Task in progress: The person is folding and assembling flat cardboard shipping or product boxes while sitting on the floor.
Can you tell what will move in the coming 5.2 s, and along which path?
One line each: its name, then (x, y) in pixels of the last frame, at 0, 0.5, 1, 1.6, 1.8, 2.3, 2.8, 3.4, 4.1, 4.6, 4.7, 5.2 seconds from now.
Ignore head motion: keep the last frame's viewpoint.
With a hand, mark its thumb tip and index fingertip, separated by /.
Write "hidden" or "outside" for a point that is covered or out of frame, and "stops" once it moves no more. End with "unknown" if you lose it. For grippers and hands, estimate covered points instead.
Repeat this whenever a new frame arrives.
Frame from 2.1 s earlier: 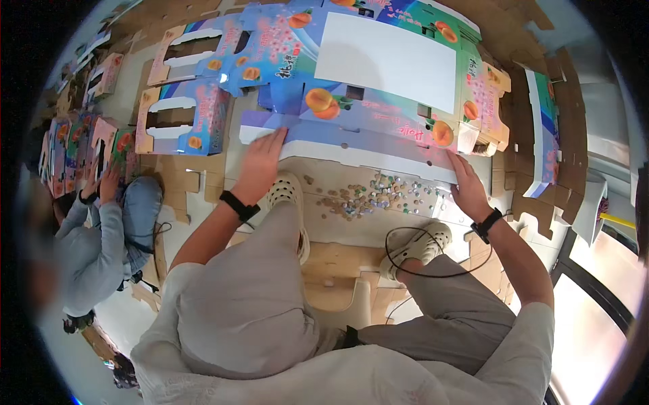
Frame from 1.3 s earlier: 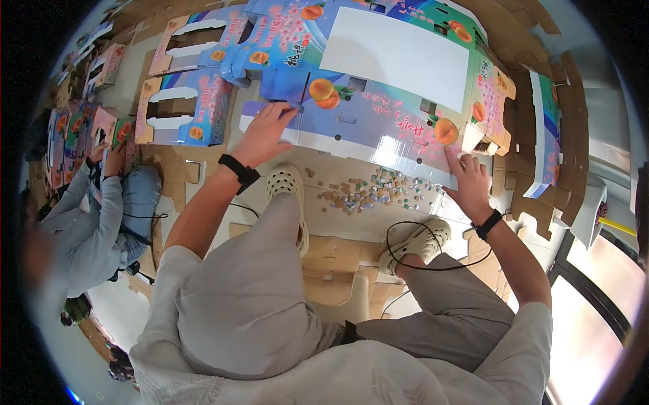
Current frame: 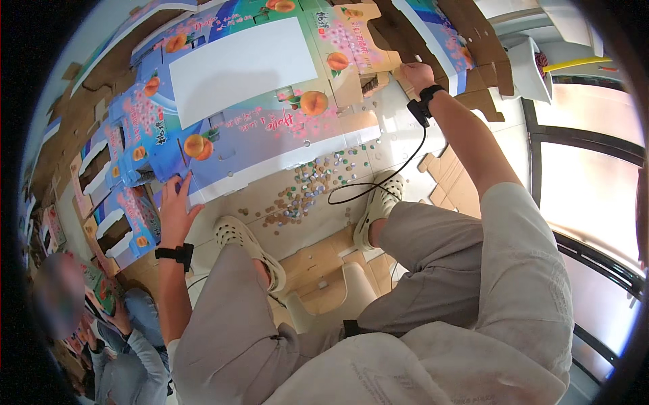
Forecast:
flattened peach-print cardboard box: (248, 84) (176, 110) (110, 184) (234, 92) (228, 101) (222, 106) (175, 147) (143, 168) (229, 386) stops
peach-print cardboard box: hidden (111, 236) (111, 236) (111, 236) (111, 236) (111, 236) (111, 236) (111, 236) (53, 266) hidden hidden (554, 160)
left hand: (197, 208)/(188, 174) (201, 208)/(190, 178) (186, 210)/(174, 174) (195, 209)/(181, 179) (197, 209)/(183, 181) (197, 208)/(183, 182) (200, 205)/(186, 180) (149, 206)/(122, 196) (74, 260)/(54, 254) outside outside (439, 264)/(434, 262)
right hand: (400, 66)/(402, 69) (397, 69)/(393, 69) (393, 66)/(389, 67) (360, 100)/(360, 83) (339, 150)/(332, 116) (343, 151)/(333, 123) (349, 147)/(337, 122) (347, 147)/(336, 120) (320, 147)/(327, 130) unknown

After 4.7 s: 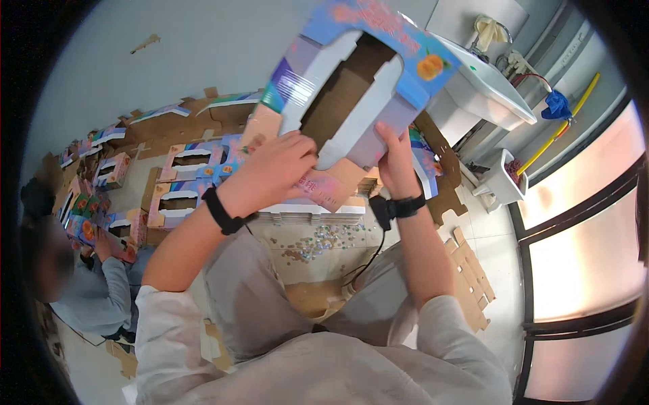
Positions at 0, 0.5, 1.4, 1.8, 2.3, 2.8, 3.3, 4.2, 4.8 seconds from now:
peach-print cardboard box: (345, 99) (364, 130) (367, 139) (331, 153) (328, 161) (332, 165) (335, 170) stops
left hand: (310, 185)/(318, 160) (366, 199)/(358, 187) (297, 162)/(296, 126) (281, 157)/(271, 99) (272, 153)/(275, 107) (267, 154)/(283, 115) (316, 173)/(326, 140) (300, 160)/(318, 141) (316, 160)/(306, 151)
right hand: (376, 123)/(385, 112) (372, 144)/(400, 137) (395, 159)/(413, 138) (370, 181)/(387, 144) (360, 182)/(378, 147) (357, 181)/(377, 149) (334, 197)/(361, 158) (333, 196)/(361, 160) (356, 175)/(384, 157)

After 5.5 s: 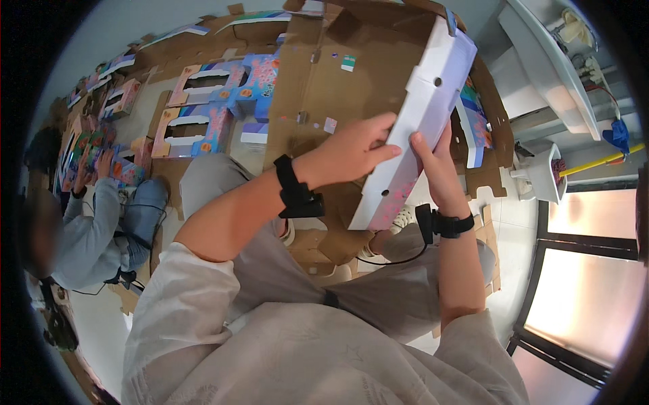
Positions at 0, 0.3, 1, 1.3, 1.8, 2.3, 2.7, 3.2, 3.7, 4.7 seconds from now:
peach-print cardboard box: (370, 106) (398, 94) (457, 96) (309, 106) (304, 110) (314, 93) (311, 94) (309, 68) (331, 110) (341, 96)
left hand: (398, 152)/(408, 135) (422, 177)/(438, 142) (375, 90)/(374, 76) (279, 80)/(312, 78) (265, 68)/(297, 63) (237, 56)/(269, 51) (223, 55)/(254, 51) (179, 54)/(208, 43) (245, 69)/(262, 65) (247, 89)/(255, 92)
right hand: (411, 134)/(442, 115) (427, 150)/(430, 120) (429, 189)/(453, 137) (355, 217)/(346, 140) (362, 225)/(351, 144) (427, 126)/(405, 139) (426, 121)/(411, 119) (481, 118)/(466, 112) (480, 132)/(467, 126) (454, 137)/(436, 136)

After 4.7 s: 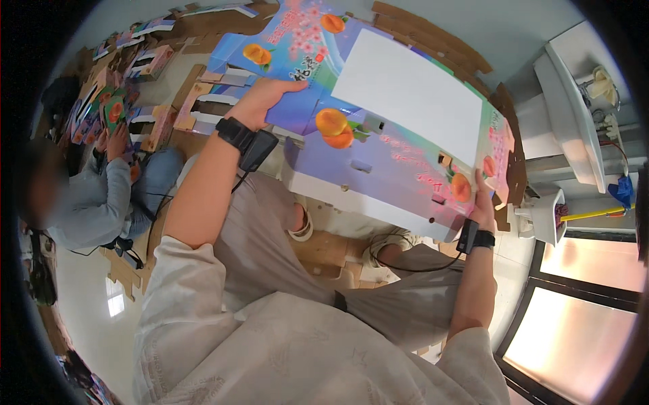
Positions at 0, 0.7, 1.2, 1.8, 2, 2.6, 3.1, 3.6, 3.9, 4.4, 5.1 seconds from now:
peach-print cardboard box: (390, 111) (375, 124) (361, 150) (365, 141) (368, 137) (388, 86) (363, 113) (374, 92) (368, 108) (368, 126) (370, 108)
left hand: (306, 82)/(310, 87) (297, 95)/(297, 98) (290, 121)/(283, 123) (294, 121)/(286, 123) (295, 119)/(289, 122) (307, 56)/(308, 66) (295, 91)/(291, 100) (299, 77)/(300, 81) (302, 89)/(304, 94) (295, 120)/(298, 127) (305, 89)/(307, 94)
right hand: (479, 170)/(463, 166) (442, 191)/(447, 170) (425, 193)/(415, 198) (443, 188)/(438, 184) (443, 185)/(437, 181) (459, 148)/(455, 146) (416, 157)/(414, 157) (435, 140)/(437, 139) (419, 155)/(419, 155) (423, 167)/(421, 170) (415, 158)/(415, 158)

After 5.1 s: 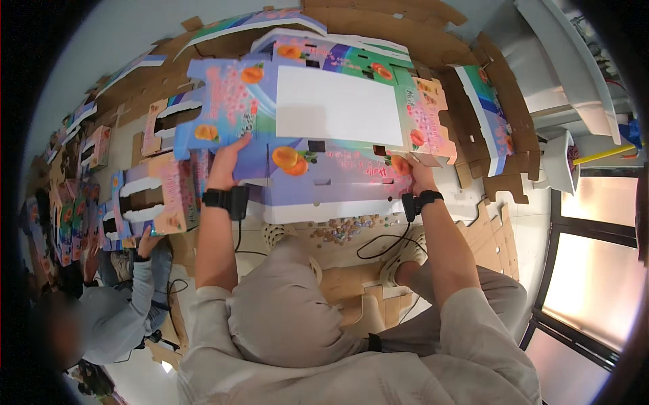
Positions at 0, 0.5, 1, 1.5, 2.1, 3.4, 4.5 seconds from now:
peach-print cardboard box: (335, 116) (329, 101) (323, 108) (322, 118) (324, 114) (275, 172) (275, 172)
peach-print cardboard box: (157, 194) (157, 194) (157, 194) (157, 194) (157, 194) (119, 224) (445, 192)
left hand: (247, 134)/(252, 136) (240, 121)/(239, 134) (267, 190)/(239, 158) (261, 195)/(259, 165) (273, 195)/(266, 168) (169, 191)/(146, 174) (442, 264)/(451, 247)
right hand: (406, 155)/(405, 154) (398, 129)/(402, 132) (382, 165)/(397, 137) (398, 195)/(400, 164) (400, 198)/(400, 168) (418, 195)/(418, 177) (478, 198)/(487, 164)

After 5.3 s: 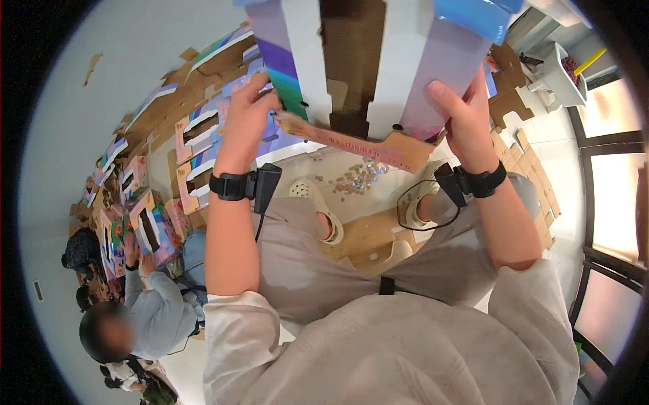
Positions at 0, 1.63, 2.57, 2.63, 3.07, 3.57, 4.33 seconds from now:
peach-print cardboard box: (365, 71) (364, 85) (355, 96) (351, 101) (373, 84) (336, 77) (278, 98)
left hand: (277, 95)/(286, 80) (267, 110)/(238, 49) (249, 83)/(234, 57) (234, 76)/(207, 65) (311, 95)/(306, 92) (414, 130)/(418, 105) (243, 99)/(245, 88)
right hand: (429, 85)/(449, 44) (410, 115)/(427, 44) (405, 124)/(415, 54) (407, 115)/(419, 51) (432, 75)/(436, 45) (422, 71)/(414, 51) (409, 82)/(380, 95)

